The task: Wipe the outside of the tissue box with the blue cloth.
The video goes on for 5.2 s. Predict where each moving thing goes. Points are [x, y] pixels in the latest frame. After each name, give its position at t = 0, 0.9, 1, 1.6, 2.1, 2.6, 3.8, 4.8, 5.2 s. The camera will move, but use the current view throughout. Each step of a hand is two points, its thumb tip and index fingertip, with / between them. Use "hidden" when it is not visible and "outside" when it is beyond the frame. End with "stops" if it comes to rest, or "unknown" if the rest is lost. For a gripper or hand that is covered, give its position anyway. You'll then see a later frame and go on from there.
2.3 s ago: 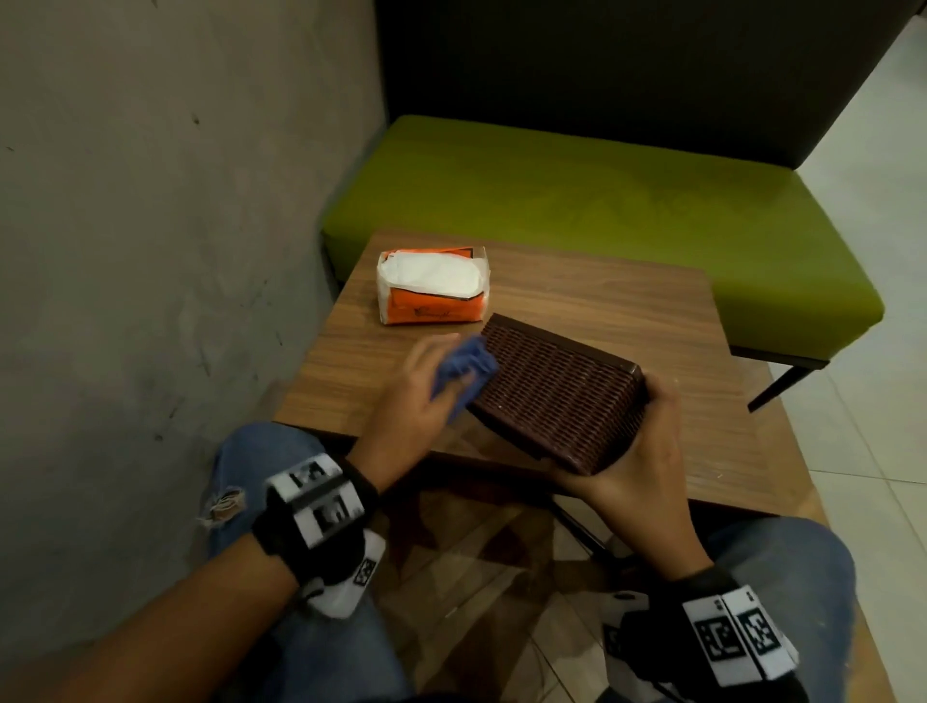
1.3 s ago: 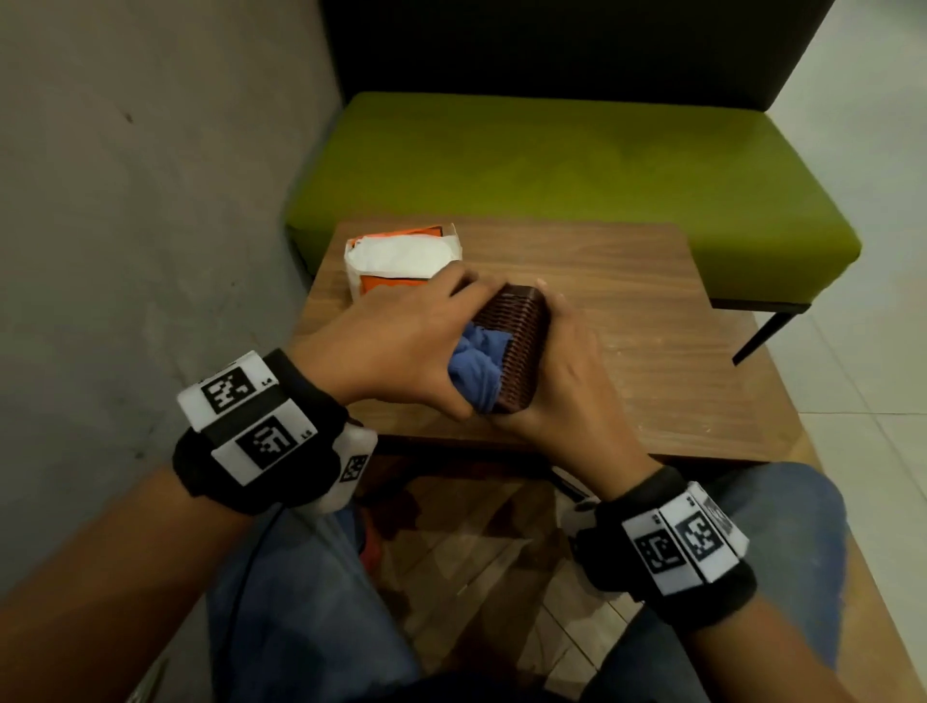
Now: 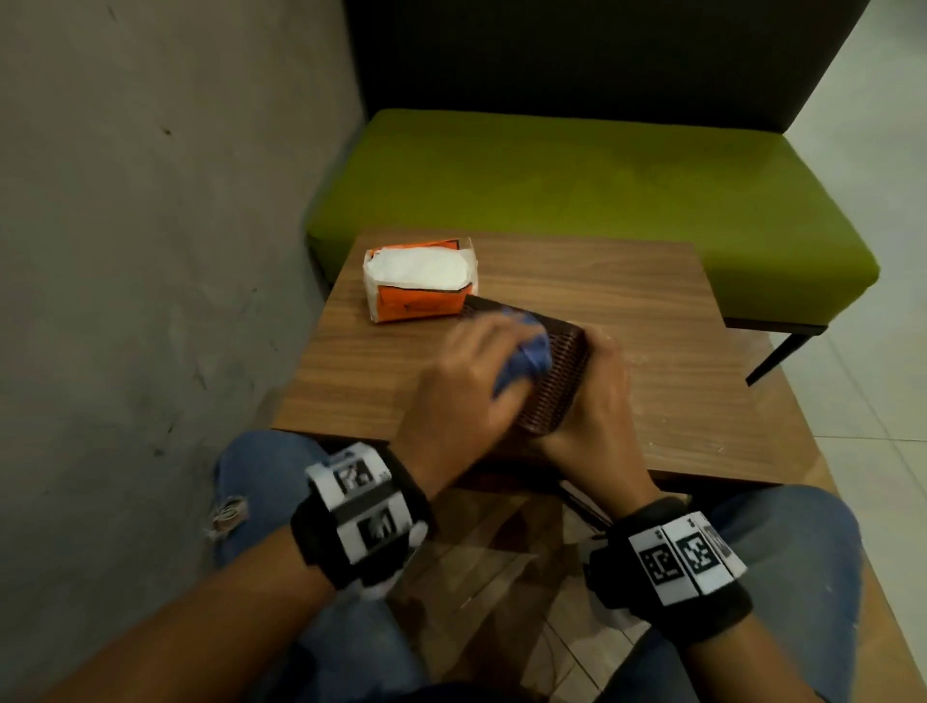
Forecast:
dark brown woven tissue box: [539, 362] [538, 373] [532, 375] [529, 392] [538, 356] [512, 360] [501, 373] [518, 394] [518, 390]
blue cloth: [523, 355] [492, 390] [450, 357] [520, 328] [417, 412] [461, 400] [415, 281] [531, 350] [475, 326]
left hand: [526, 373]/[535, 333] [493, 408]/[506, 370] [462, 351]/[462, 329] [537, 321]/[530, 307] [464, 438]/[469, 275] [492, 420]/[533, 286] [421, 261]/[414, 273] [539, 344]/[535, 324] [478, 319]/[484, 303]
right hand: [506, 407]/[571, 332] [518, 435]/[589, 329] [520, 438]/[585, 334] [500, 425]/[562, 347] [530, 433]/[601, 315] [490, 422]/[574, 294] [499, 431]/[568, 344] [498, 435]/[569, 334] [511, 454]/[573, 344]

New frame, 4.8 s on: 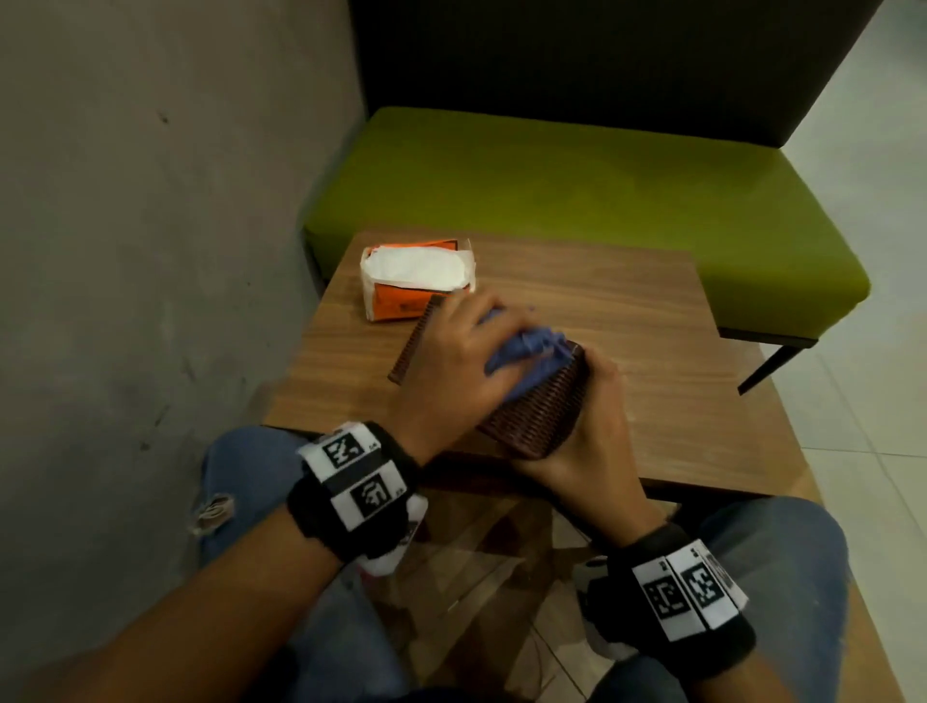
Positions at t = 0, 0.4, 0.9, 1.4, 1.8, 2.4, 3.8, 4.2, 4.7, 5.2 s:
dark brown woven tissue box: [514, 399] [514, 395] [527, 386] [520, 401] [520, 373] [496, 359] [520, 396] [509, 392] [507, 374] [520, 376]
blue cloth: [529, 355] [473, 329] [458, 371] [493, 358] [368, 385] [386, 406] [491, 331] [522, 326] [463, 283] [494, 315]
left hand: [537, 349]/[534, 329] [476, 322]/[483, 306] [475, 375]/[473, 358] [512, 357]/[505, 342] [416, 389]/[423, 345] [445, 399]/[470, 279] [531, 365]/[516, 320] [528, 345]/[535, 325] [480, 299]/[477, 286] [497, 333]/[507, 317]
right hand: [493, 439]/[567, 340] [505, 460]/[571, 351] [525, 451]/[590, 343] [495, 459]/[561, 360] [535, 456]/[602, 341] [515, 458]/[622, 319] [468, 427]/[546, 338] [458, 424]/[527, 341] [475, 423]/[550, 329] [480, 425]/[549, 336]

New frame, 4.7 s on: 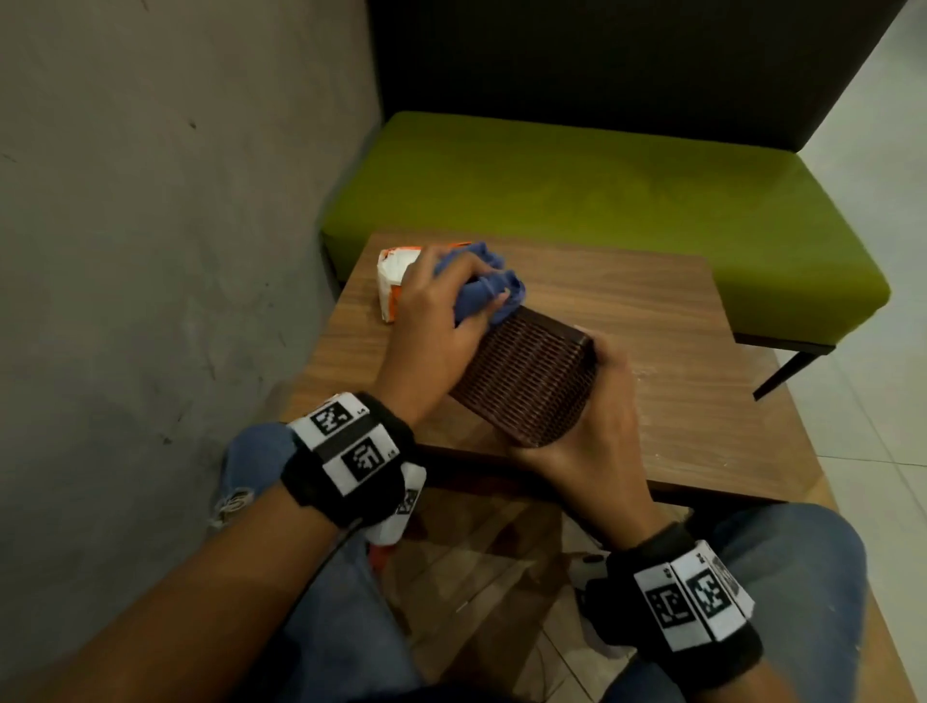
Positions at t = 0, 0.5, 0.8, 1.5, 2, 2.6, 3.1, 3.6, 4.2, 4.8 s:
dark brown woven tissue box: [524, 374] [537, 377] [554, 367] [540, 393] [547, 395] [540, 339] [562, 340] [552, 341] [533, 379] [545, 357]
blue cloth: [482, 284] [512, 316] [466, 347] [477, 342] [417, 424] [465, 443] [457, 438] [540, 406] [509, 425] [532, 414]
left hand: [498, 301]/[496, 288] [515, 334]/[525, 318] [485, 362]/[482, 334] [492, 362]/[498, 332] [439, 315]/[481, 325] [499, 365]/[517, 374] [486, 390]/[480, 372] [561, 438]/[567, 387] [510, 454]/[524, 414] [544, 446]/[548, 403]
right hand: [492, 421]/[568, 331] [497, 424]/[567, 337] [528, 440]/[602, 336] [518, 454]/[583, 339] [545, 470]/[590, 356] [591, 425]/[635, 332] [594, 391]/[590, 373] [571, 388]/[610, 384] [564, 398]/[592, 368] [592, 379]/[608, 356]

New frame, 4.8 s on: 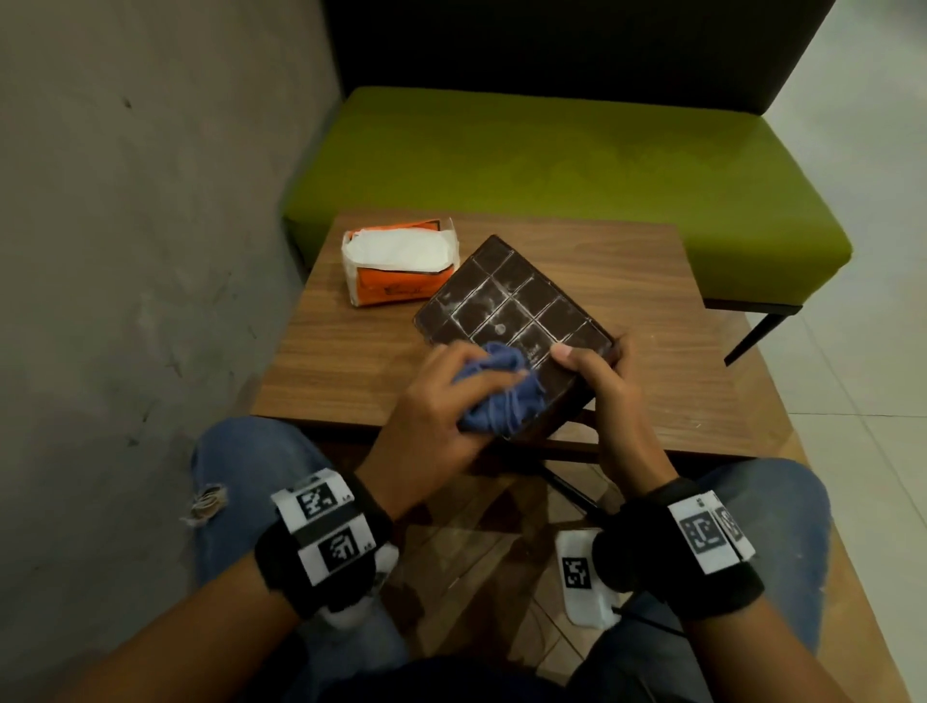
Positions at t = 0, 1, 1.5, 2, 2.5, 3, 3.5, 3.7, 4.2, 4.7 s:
dark brown woven tissue box: [513, 330] [517, 354] [516, 396] [498, 378] [526, 362] [536, 367] [532, 321] [549, 321] [552, 317] [535, 347]
blue cloth: [501, 388] [506, 396] [511, 316] [536, 362] [475, 410] [403, 458] [454, 452] [409, 421] [529, 384] [472, 327]
left hand: [515, 419]/[516, 376] [528, 419]/[527, 388] [537, 319]/[515, 317] [556, 387]/[545, 365] [499, 441]/[495, 412] [462, 385]/[457, 387] [480, 386]/[493, 393] [400, 335]/[425, 358] [518, 414]/[536, 362] [468, 347]/[478, 313]
right hand: [559, 349]/[577, 326] [589, 349]/[586, 347] [559, 354]/[571, 334] [586, 340]/[577, 358] [617, 331]/[609, 347] [633, 298]/[569, 313] [573, 343]/[587, 327] [589, 344]/[611, 329] [585, 336]/[604, 346] [571, 348]/[592, 347]

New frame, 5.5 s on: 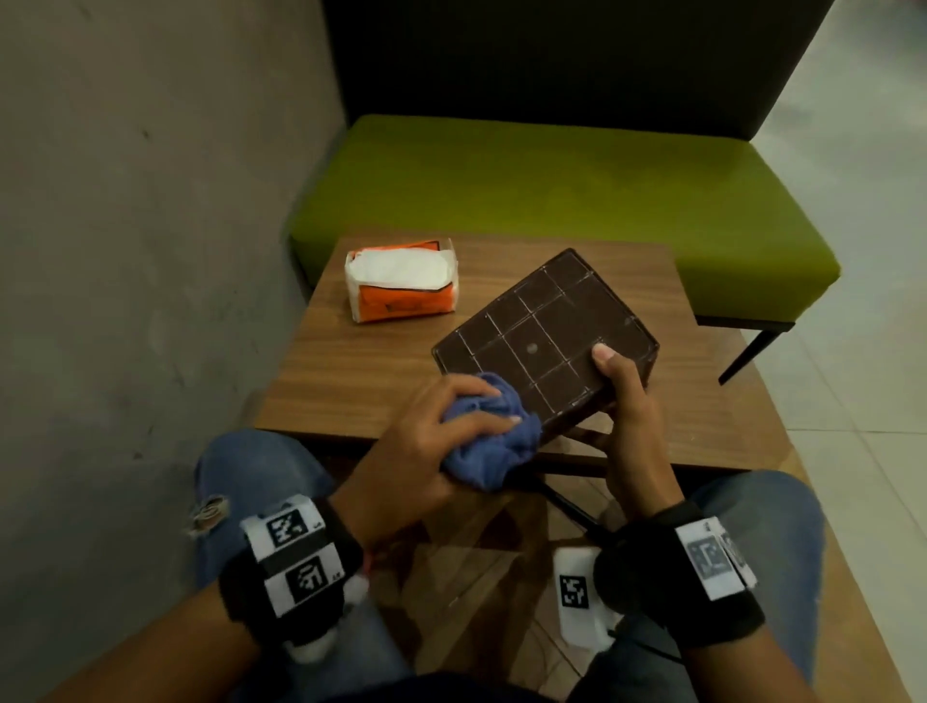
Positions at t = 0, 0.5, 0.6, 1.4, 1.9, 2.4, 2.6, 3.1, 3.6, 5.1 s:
dark brown woven tissue box: [545, 345] [543, 359] [544, 348] [544, 332] [538, 341] [545, 327] [551, 338] [559, 335] [545, 367] [556, 347]
blue cloth: [490, 432] [454, 377] [499, 435] [538, 394] [519, 405] [548, 393] [507, 415] [486, 412] [507, 282] [557, 439]
left hand: [495, 456]/[510, 415] [474, 396]/[472, 358] [514, 462]/[521, 416] [525, 431]/[549, 370] [516, 419]/[530, 376] [559, 406]/[548, 380] [531, 428]/[515, 397] [495, 424]/[489, 394] [514, 310]/[506, 270] [543, 465]/[575, 417]
right hand: [597, 350]/[597, 352] [580, 357]/[592, 364] [593, 353]/[594, 360] [577, 357]/[610, 359] [568, 343]/[604, 358] [571, 341]/[615, 356] [576, 345]/[626, 358] [600, 351]/[637, 342] [560, 372]/[615, 345] [611, 336]/[622, 337]

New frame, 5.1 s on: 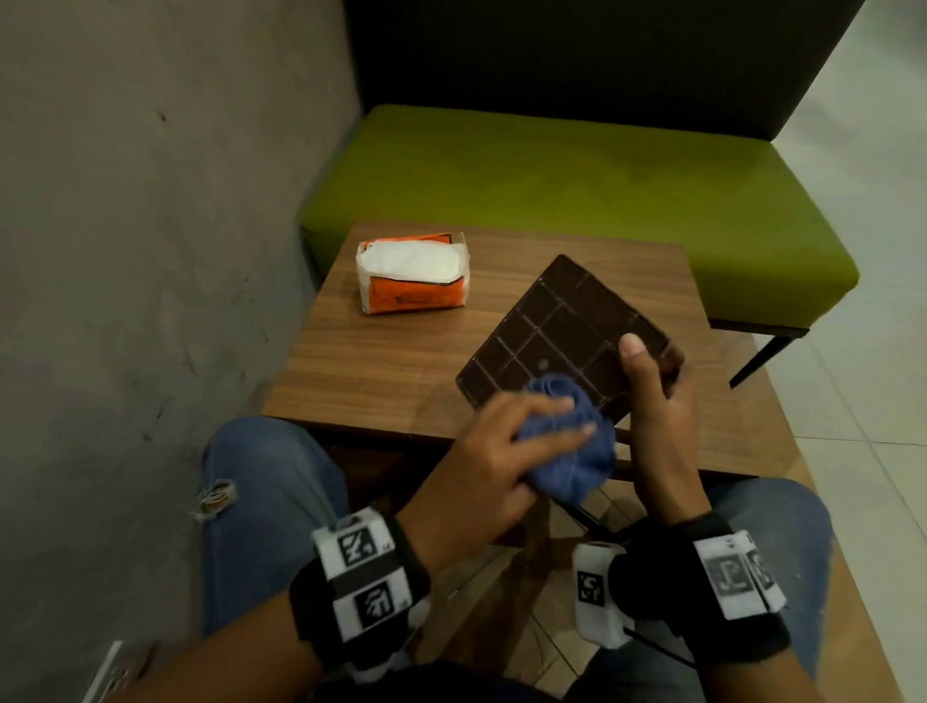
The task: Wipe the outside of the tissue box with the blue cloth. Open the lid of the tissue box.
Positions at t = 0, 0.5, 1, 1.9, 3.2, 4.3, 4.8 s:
dark brown woven tissue box: [568, 345] [563, 372] [551, 390] [587, 361] [591, 362] [584, 364] [556, 366]
blue cloth: [565, 438] [488, 347] [538, 287] [453, 422] [385, 362] [375, 361] [375, 361]
left hand: [550, 463]/[585, 416] [481, 361]/[485, 322] [525, 305]/[535, 261] [453, 440]/[455, 396] [340, 337]/[344, 321] [554, 414]/[537, 290] [524, 410]/[519, 300]
right hand: [625, 336]/[635, 337] [596, 373]/[636, 345] [582, 385]/[622, 354] [631, 355]/[625, 392] [409, 342]/[419, 326] [583, 417]/[590, 295] [561, 412]/[557, 319]

